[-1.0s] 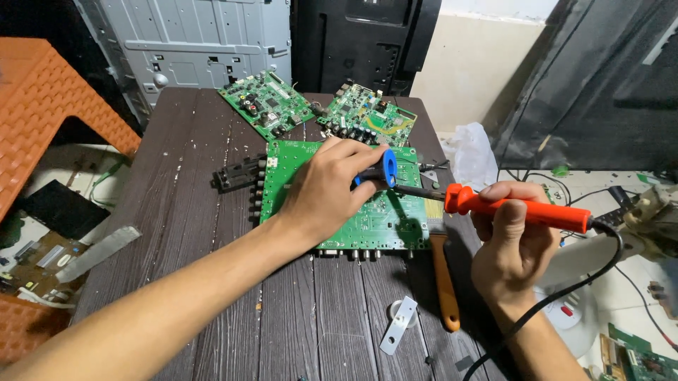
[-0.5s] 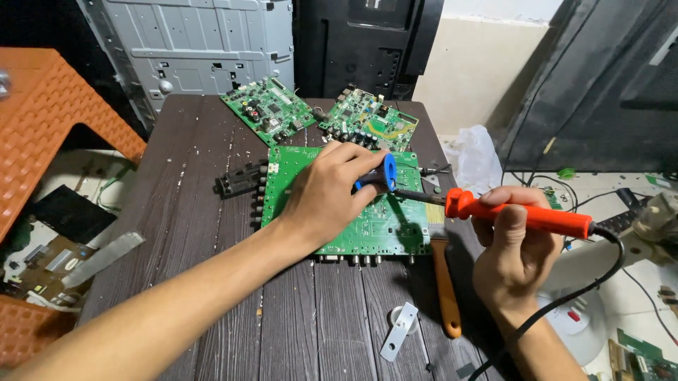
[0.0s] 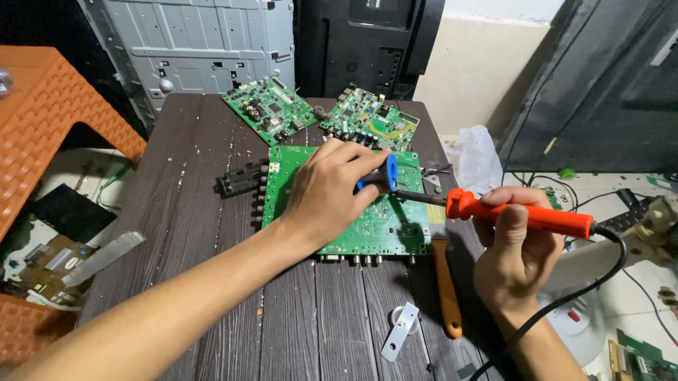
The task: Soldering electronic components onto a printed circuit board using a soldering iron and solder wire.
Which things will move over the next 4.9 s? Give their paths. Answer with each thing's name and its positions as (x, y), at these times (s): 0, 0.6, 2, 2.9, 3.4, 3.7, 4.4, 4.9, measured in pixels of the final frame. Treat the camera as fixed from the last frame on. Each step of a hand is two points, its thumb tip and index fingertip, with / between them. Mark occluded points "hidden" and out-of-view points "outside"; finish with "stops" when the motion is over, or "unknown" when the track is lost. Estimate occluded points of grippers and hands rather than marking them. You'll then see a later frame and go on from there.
red soldering iron: (511, 214) (513, 215) (508, 242) (538, 237) (557, 287) (551, 293) (528, 337) (533, 340)
blue solder wire spool: (380, 175) (348, 138) (301, 133) (298, 139) (277, 125) (283, 127) (298, 138) (300, 143)
left hand: (378, 187)/(387, 151) (362, 150)/(353, 125) (315, 143)/(303, 129) (315, 150)/(304, 136) (290, 123)/(281, 116) (300, 131)/(288, 127) (314, 147)/(301, 132) (315, 148)/(304, 136)
right hand: (520, 209)/(490, 203) (526, 211)/(496, 203) (536, 241)/(503, 239) (520, 223)/(524, 207) (540, 274)/(531, 266) (534, 288)/(528, 271) (507, 337)/(513, 321) (512, 337)/(520, 318)

